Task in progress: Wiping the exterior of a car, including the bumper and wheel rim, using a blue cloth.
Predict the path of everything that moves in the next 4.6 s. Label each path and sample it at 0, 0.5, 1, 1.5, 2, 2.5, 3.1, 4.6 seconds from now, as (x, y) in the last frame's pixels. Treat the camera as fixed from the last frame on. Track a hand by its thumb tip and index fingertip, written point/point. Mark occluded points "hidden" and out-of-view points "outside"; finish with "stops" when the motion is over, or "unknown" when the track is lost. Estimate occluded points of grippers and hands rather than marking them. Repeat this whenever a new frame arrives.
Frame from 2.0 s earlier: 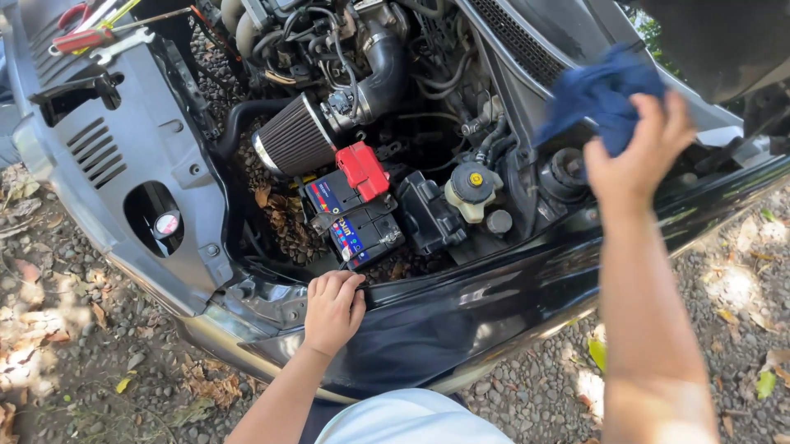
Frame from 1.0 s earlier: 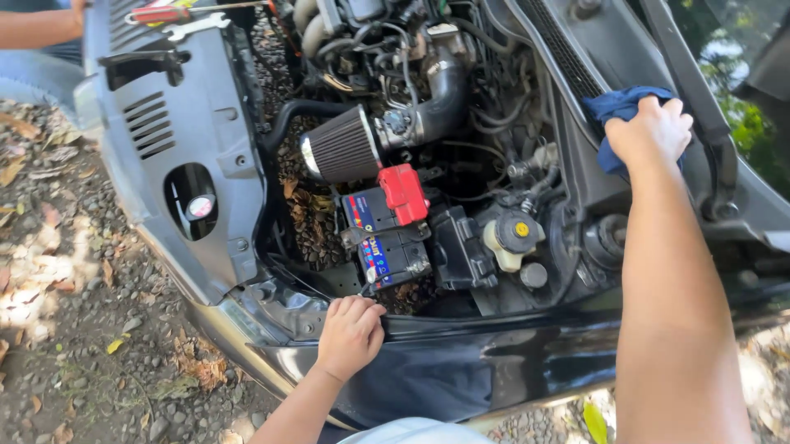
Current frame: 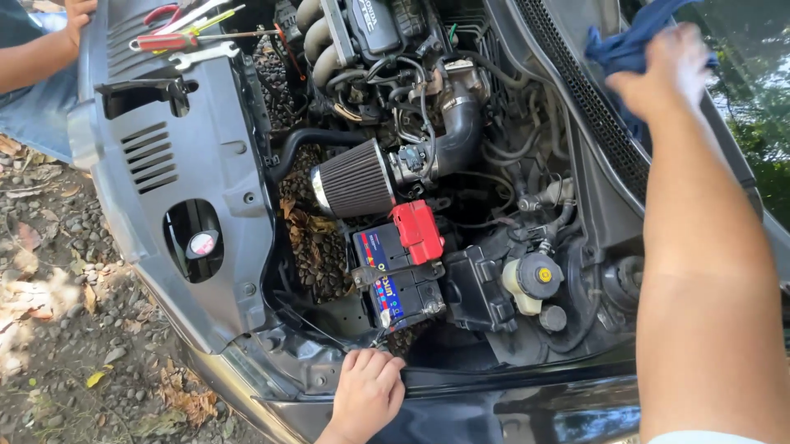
blue cloth: (632, 47) (648, 110) (635, 138) (715, 272) (641, 208) (737, 216) (672, 76) (512, 430)
left hand: (395, 373)/(402, 367) (399, 377)/(406, 372) (393, 376)/(400, 370) (391, 373)/(399, 369) (387, 379)/(397, 373) (397, 379)/(403, 374) (392, 377)/(399, 372) (492, 442)/(513, 422)
right hand: (609, 80)/(659, 43) (640, 132)/(661, 112) (657, 166)/(658, 137) (755, 307)/(755, 277) (656, 245)/(661, 213) (716, 253)/(760, 220) (671, 121)/(693, 81) (621, 347)/(635, 338)

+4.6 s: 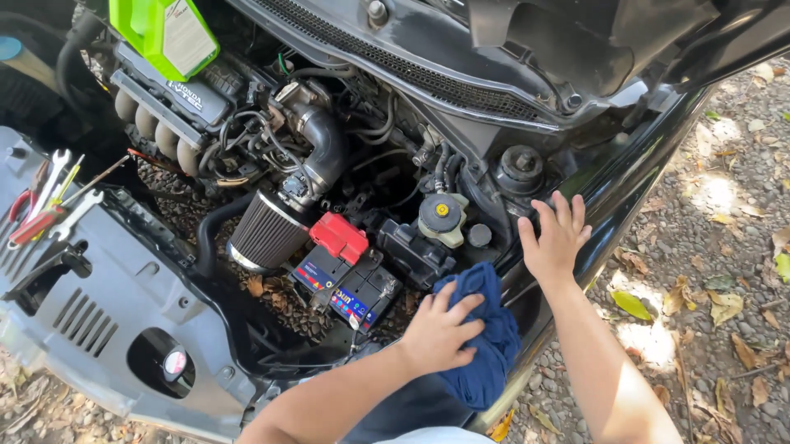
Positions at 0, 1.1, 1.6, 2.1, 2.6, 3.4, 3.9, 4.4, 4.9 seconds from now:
blue cloth: (481, 333) (371, 342) outside (305, 296) (445, 344) (562, 253) (521, 333) (569, 296) (589, 244)
left hand: (473, 352)/(478, 327) (352, 366)/(344, 349) (455, 439)/(469, 415) (343, 323)/(332, 306) (442, 386)/(437, 351) (433, 420)/(446, 406) outside outside outside
right hand: (524, 221)/(533, 207) (506, 239)/(506, 231) (509, 246)/(507, 241) (506, 242)/(506, 236) (492, 340)/(470, 316) (542, 259)/(547, 241) (514, 376)/(513, 361) (557, 322)/(552, 299) (588, 271)/(595, 244)

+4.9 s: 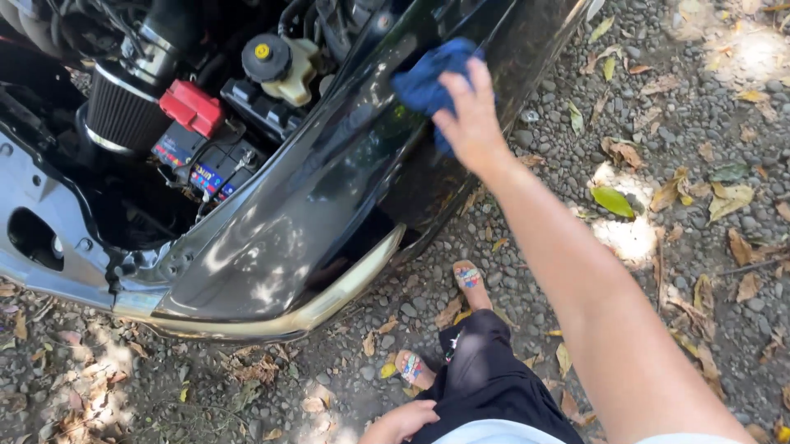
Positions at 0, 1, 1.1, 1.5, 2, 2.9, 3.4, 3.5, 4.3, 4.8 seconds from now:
blue cloth: (434, 81) outside outside (452, 108) outside outside outside outside (373, 189) (454, 132)
left hand: (439, 416)/(441, 407) (484, 302)/(480, 313) (483, 305)/(482, 316) (456, 287)/(456, 289) (406, 155)/(360, 110) (435, 232)/(432, 216) (487, 330)/(485, 323) (501, 333)/(492, 334) (525, 401)/(516, 419) (465, 325)/(463, 311)
right hand: (440, 118)/(440, 80) (546, 9)/outside outside (439, 140)/(433, 140) outside outside outside (572, 25)/outside (372, 236)/(354, 224) (467, 156)/(446, 129)

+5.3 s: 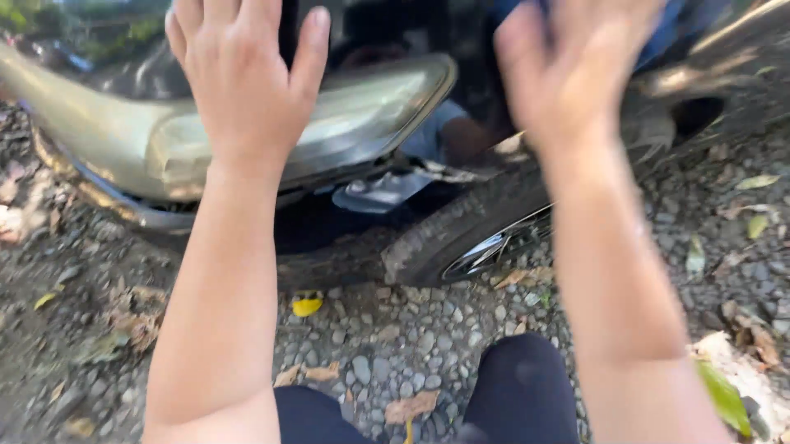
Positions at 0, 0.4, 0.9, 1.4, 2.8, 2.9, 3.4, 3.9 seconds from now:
blue cloth: (592, 25) (689, 60) (609, 122) (567, 161) (317, 129) (287, 130) (343, 103) (105, 100)
left hand: (318, 13)/outside (335, 49)/outside (329, 50)/outside unknown
right hand: (517, 13)/outside (683, 53)/(723, 14) (575, 145)/(592, 114) (538, 186)/(562, 154) (518, 93)/(541, 30) (517, 95)/(541, 32) stops

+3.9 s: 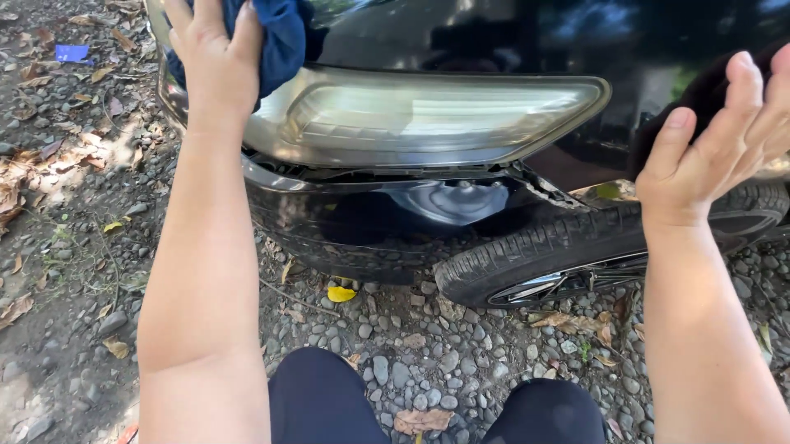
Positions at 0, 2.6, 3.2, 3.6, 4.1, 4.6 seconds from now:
blue cloth: (257, 43) hidden (444, 347) (511, 330) (608, 134) hidden
right hand: (688, 115)/(738, 57) (721, 132)/(756, 79) (577, 289)/(594, 262) (550, 326)/(521, 314) (533, 187)/(574, 141) unknown

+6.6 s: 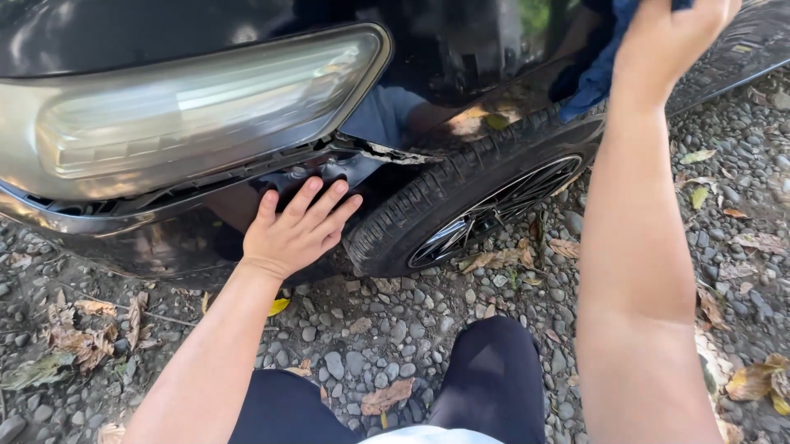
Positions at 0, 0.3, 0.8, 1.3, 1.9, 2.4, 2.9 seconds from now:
blue cloth: (497, 142) (533, 125) (602, 101) (521, 109) (634, 73) (354, 158) (404, 260)
left hand: (341, 218)/(362, 196) (341, 218)/(362, 195) (343, 218)/(364, 196) (340, 220)/(363, 196) (343, 221)/(363, 198) (330, 229)/(343, 205) (337, 226)/(363, 201)

